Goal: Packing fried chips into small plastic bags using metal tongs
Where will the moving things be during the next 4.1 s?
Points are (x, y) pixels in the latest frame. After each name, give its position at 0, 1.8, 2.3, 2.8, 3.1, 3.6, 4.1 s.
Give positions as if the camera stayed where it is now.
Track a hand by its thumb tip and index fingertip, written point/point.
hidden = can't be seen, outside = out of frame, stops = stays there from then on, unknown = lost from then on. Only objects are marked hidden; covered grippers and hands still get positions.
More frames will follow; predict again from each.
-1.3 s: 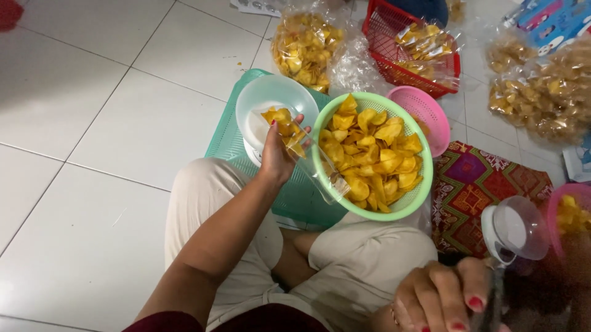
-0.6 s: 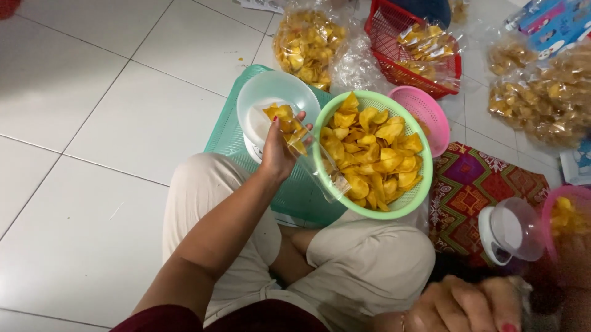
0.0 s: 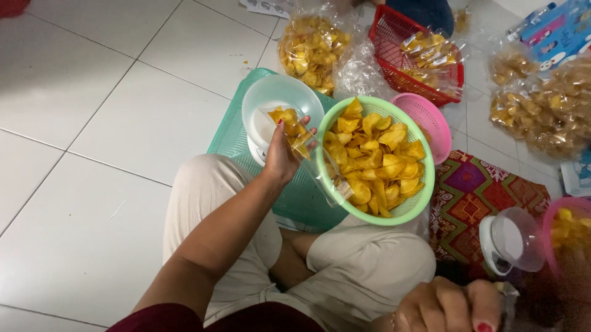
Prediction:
small clear plastic bag of chips: (304, 149) (305, 150) (298, 149) (292, 145) stops
metal tongs: (507, 303) hidden (473, 171) (448, 173) (435, 171) (453, 176) (457, 185)
left hand: (276, 121)/(292, 114) (280, 120)/(298, 112) (274, 118)/(293, 110) (267, 112)/(287, 105) stops

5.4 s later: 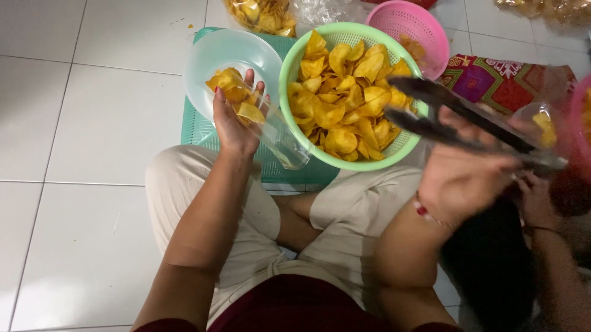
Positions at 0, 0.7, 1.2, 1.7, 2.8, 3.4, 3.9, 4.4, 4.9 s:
small clear plastic bag of chips: (254, 116) (253, 116) (251, 117) (250, 116) (255, 114) (254, 111) (256, 112) (256, 108) (259, 101)
metal tongs: (471, 125) (404, 108) (405, 107) (418, 105) (332, 152) (328, 139) (338, 139) (339, 139) (320, 131)
small portion of yellow fried chips: hidden hidden hidden (357, 94) (262, 124) (265, 118) (268, 120) (269, 117) (261, 103)
left hand: (217, 90)/(236, 72) (209, 88)/(236, 71) (208, 89)/(234, 73) (211, 91)/(231, 72) (217, 90)/(238, 75) (210, 90)/(230, 74) (214, 90)/(235, 74) (212, 90)/(232, 72) (231, 93)/(243, 70)
right hand: (511, 172)/(493, 148) (404, 108)/(415, 101) (405, 109)/(416, 99) (425, 110)/(431, 104) (333, 170)/(336, 156) (332, 165)/(343, 141) (341, 157)/(352, 134) (343, 154)/(352, 136) (331, 146)/(340, 131)

